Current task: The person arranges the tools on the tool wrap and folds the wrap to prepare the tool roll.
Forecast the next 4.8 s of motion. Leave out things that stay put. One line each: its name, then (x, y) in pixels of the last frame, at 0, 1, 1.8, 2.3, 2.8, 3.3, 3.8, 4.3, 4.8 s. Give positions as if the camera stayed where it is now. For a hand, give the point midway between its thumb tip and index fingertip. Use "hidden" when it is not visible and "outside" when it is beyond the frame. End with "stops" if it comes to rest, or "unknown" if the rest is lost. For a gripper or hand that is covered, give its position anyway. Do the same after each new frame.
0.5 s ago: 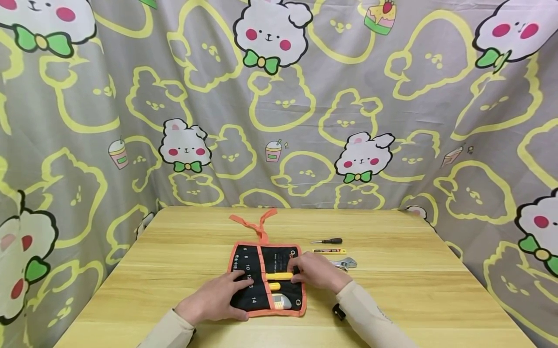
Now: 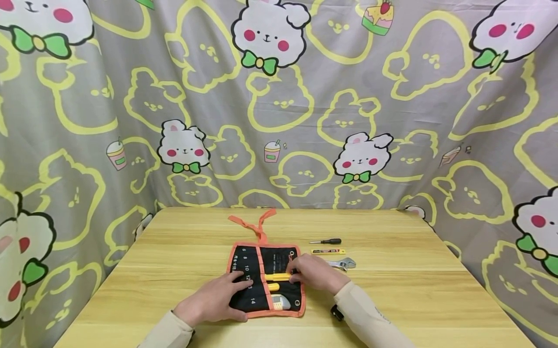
right hand: (289, 284) (289, 283) (286, 282) (288, 282) (285, 281) (280, 282) stops

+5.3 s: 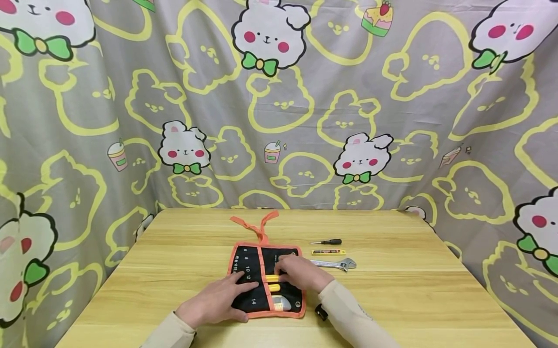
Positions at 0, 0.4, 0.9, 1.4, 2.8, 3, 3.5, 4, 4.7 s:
right hand: (278, 282) (277, 282) (280, 278) (303, 271) (343, 270) (343, 270) (343, 272) (344, 273) (341, 266)

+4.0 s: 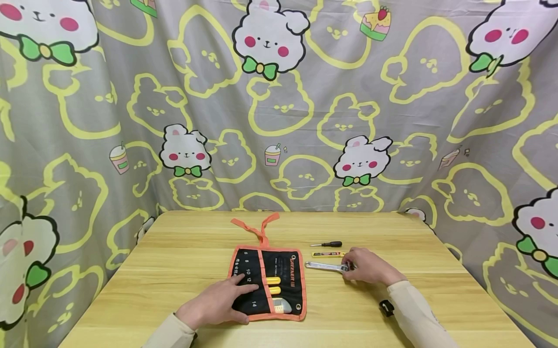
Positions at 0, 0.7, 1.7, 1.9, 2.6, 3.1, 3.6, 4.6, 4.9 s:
silver adjustable wrench: (330, 267) (330, 264) (328, 267) (328, 264) (324, 258) (310, 260) (300, 263) (291, 269) (290, 268)
right hand: (344, 275) (341, 268) (341, 274) (341, 270) (338, 264) (323, 265) (312, 268) (301, 275) (299, 275)

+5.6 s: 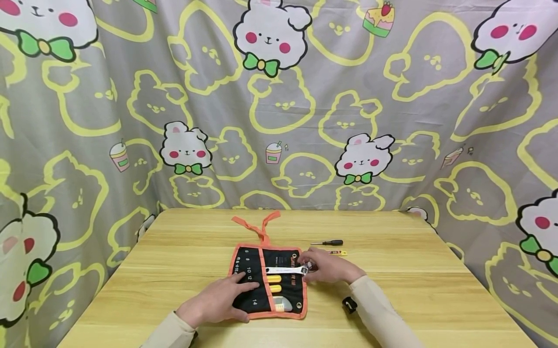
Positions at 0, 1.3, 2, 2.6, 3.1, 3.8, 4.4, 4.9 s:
silver adjustable wrench: (290, 271) (287, 270) (286, 270) (284, 270) (283, 270) stops
right hand: (301, 274) (307, 273) (302, 273) (300, 274) (297, 274) (293, 274) stops

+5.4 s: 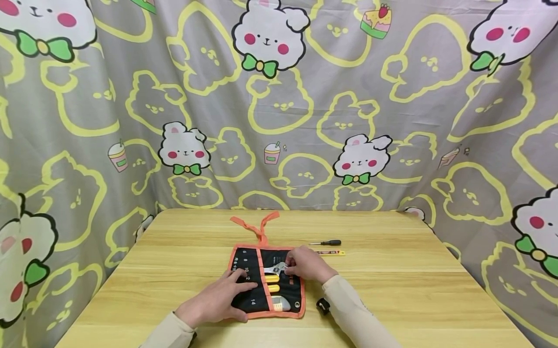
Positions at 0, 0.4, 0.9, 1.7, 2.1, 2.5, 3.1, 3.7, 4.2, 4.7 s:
right hand: (286, 273) (284, 272) (280, 273) (283, 269) (298, 258) (317, 255) (332, 256) (338, 257) stops

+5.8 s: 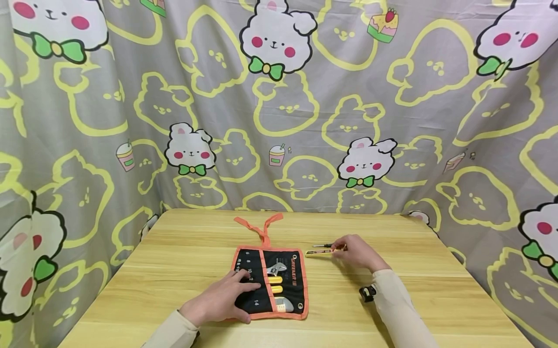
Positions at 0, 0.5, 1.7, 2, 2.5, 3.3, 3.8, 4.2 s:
flat yellow labeled blade case: (323, 251) (309, 249) (285, 253) (282, 253) stops
right hand: (333, 255) (320, 251) (294, 254) (291, 253) (287, 253) (291, 256) stops

